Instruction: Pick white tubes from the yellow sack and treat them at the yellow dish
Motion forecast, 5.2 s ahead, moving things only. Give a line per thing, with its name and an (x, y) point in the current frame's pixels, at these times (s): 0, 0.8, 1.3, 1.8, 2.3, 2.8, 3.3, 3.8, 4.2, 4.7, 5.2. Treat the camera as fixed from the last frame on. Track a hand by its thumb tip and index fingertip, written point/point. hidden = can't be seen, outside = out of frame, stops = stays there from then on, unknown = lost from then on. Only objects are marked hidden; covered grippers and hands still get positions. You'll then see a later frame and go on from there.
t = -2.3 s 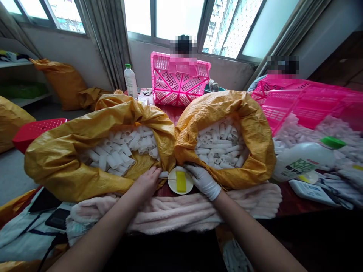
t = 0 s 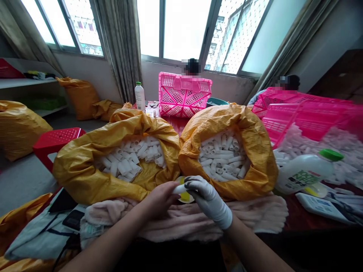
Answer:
short white plastic tube: hidden hidden hidden (146, 162) (161, 171) (166, 183) (167, 185) (167, 184) (168, 184) (167, 184) (168, 181)
long white plastic tube: hidden hidden hidden hidden (193, 182) (187, 177) (186, 179) (187, 180) (186, 179) (187, 181) (190, 197)
left hand: (178, 193)/(181, 186) (151, 185)/(158, 183) (121, 168)/(124, 171) (146, 160)/(148, 159) (162, 171)/(161, 161) (164, 187)/(167, 180) (168, 188)/(164, 186) (169, 188)/(167, 183) (169, 188)/(167, 184) (168, 187)/(167, 184) (167, 184)/(169, 177)
right hand: (191, 186)/(187, 181) (251, 231)/(249, 229) (253, 206)/(248, 199) unknown

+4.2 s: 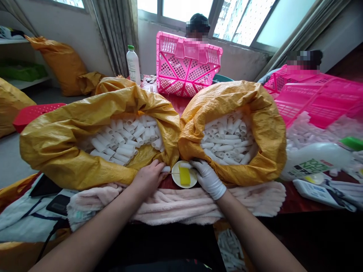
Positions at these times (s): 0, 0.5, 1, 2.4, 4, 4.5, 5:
short white plastic tube: (166, 169) (165, 169) (166, 167) (174, 176) (216, 217) hidden hidden
long white plastic tube: (186, 165) (187, 166) (191, 185) (200, 179) (233, 218) hidden hidden
left hand: (167, 173)/(165, 168) (166, 172)/(165, 169) (165, 170)/(167, 162) (174, 182)/(176, 175) (200, 224)/(203, 203) (121, 156)/(123, 156) (167, 172)/(165, 171)
right hand: (192, 168)/(186, 163) (192, 169)/(187, 162) (199, 166)/(195, 159) (209, 176)/(199, 178) (237, 211)/(233, 207) unknown

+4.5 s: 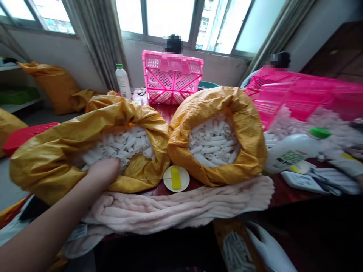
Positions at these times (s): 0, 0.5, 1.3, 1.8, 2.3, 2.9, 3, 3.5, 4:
short white plastic tube: hidden (157, 174) (159, 174) (159, 174) (159, 173) (162, 175) (163, 179) (166, 193) (169, 192)
long white plastic tube: hidden hidden (176, 168) (177, 171) (177, 177) (181, 177) (181, 175) (179, 188) (181, 188)
left hand: (114, 167)/(116, 167) (159, 178)/(157, 177) (162, 176)/(158, 177) (162, 176)/(158, 178) (163, 176)/(158, 177) (164, 178)/(164, 171) (167, 181)/(166, 177) (175, 201)/(172, 197) (175, 199)/(169, 198)

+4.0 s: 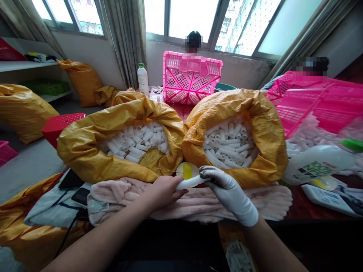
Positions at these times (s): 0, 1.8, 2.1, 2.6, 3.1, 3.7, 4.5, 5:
long white plastic tube: hidden hidden (212, 158) (193, 163) (195, 161) (197, 163) (191, 168) (191, 172)
left hand: (187, 192)/(181, 191) (169, 170)/(168, 170) (171, 171)/(169, 172) (173, 171)/(169, 173) (172, 168)/(171, 167) (175, 172)/(171, 174) (174, 171)/(170, 172) (174, 170)/(170, 171)

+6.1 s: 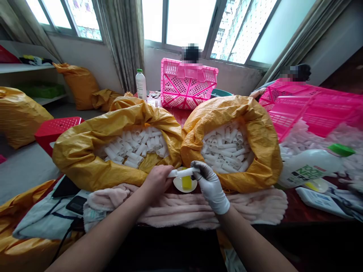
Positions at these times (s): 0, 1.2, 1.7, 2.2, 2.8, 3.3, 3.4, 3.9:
short white plastic tube: (172, 174) (211, 211) hidden hidden hidden hidden hidden hidden
long white plastic tube: (186, 172) (225, 210) hidden hidden hidden hidden hidden hidden
long white plastic tube: hidden hidden hidden (211, 138) (189, 169) (189, 175) (188, 179) (185, 185)
left hand: (174, 176)/(173, 176) (178, 184)/(183, 180) (163, 159)/(161, 157) (170, 174)/(169, 173) stops
right hand: (195, 172)/(194, 165) (228, 199)/(224, 198) (253, 202)/(247, 196) (208, 141)/(209, 140) (192, 173)/(184, 169) (197, 179)/(190, 174) (197, 182)/(188, 180) (194, 194)/(187, 194)

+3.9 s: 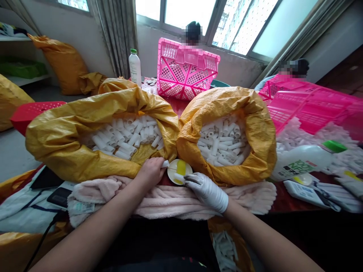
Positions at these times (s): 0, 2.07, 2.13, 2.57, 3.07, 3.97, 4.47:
short white plastic tube: hidden (136, 140) (145, 146) (162, 166) (165, 165) (165, 164) (168, 177)
long white plastic tube: hidden hidden hidden (195, 157) (184, 164) (181, 178) (181, 177)
left hand: (166, 167)/(164, 166) (135, 146)/(139, 137) (143, 152)/(148, 138) (161, 169)/(161, 170) (165, 167)/(162, 168) (164, 168)/(161, 168) (173, 181)/(169, 181)
right hand: (189, 187)/(182, 186) (242, 173)/(234, 164) (232, 158)/(224, 150) (200, 159)/(193, 151) (189, 166)/(182, 162) (187, 183)/(179, 180) (194, 176)/(190, 169)

